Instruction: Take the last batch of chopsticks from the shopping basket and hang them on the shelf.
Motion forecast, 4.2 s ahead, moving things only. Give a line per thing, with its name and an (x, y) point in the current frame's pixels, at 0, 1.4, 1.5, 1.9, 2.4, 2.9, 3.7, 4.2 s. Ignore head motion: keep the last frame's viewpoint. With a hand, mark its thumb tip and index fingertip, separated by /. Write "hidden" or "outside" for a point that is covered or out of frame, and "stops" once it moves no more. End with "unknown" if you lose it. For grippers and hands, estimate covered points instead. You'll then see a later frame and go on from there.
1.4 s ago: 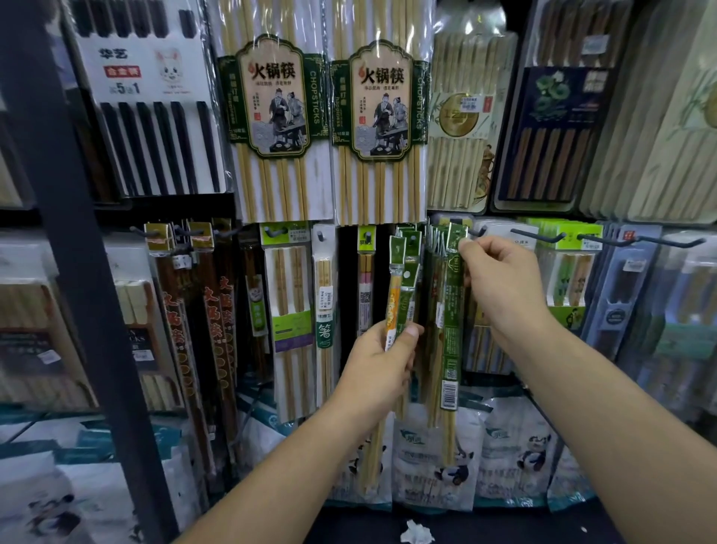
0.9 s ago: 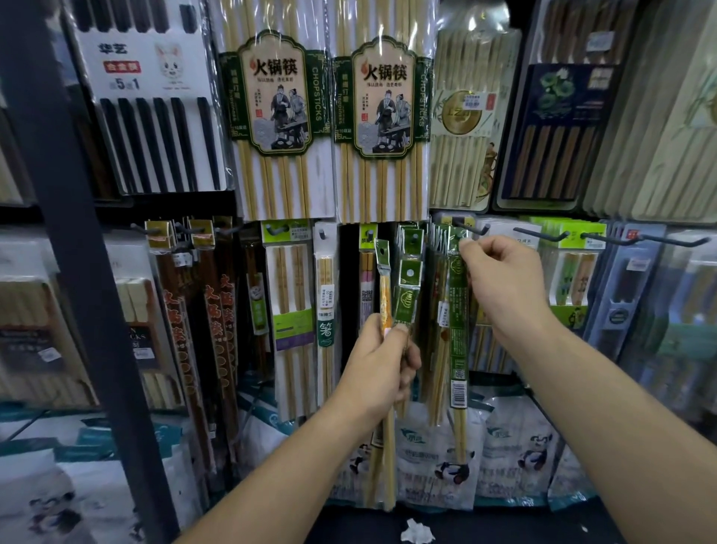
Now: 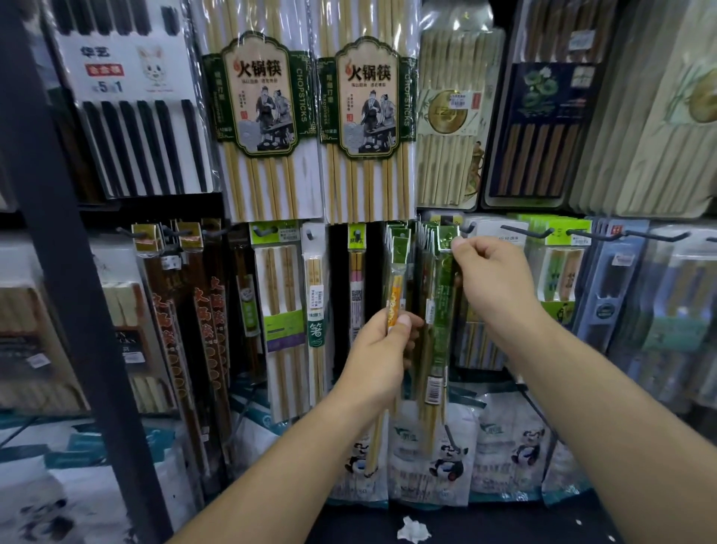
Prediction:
orange-label chopstick pack: (388, 353) (434, 342) (442, 344) (442, 341) (439, 337) (440, 327) (435, 328) (432, 319)
left hand: (402, 314)/(424, 321) (438, 309)/(444, 316) (443, 315)/(447, 316) (441, 315)/(444, 315) (440, 318)/(435, 321) (429, 278)/(412, 275) (445, 335)/(456, 356) (399, 287)/(379, 277)
right hand: (458, 235)/(461, 272) (455, 236)/(445, 250) (454, 233)/(449, 241) (456, 229)/(450, 241) (453, 240)/(452, 240) (448, 286)/(434, 276) (455, 306)/(452, 288) (404, 312)/(410, 281)

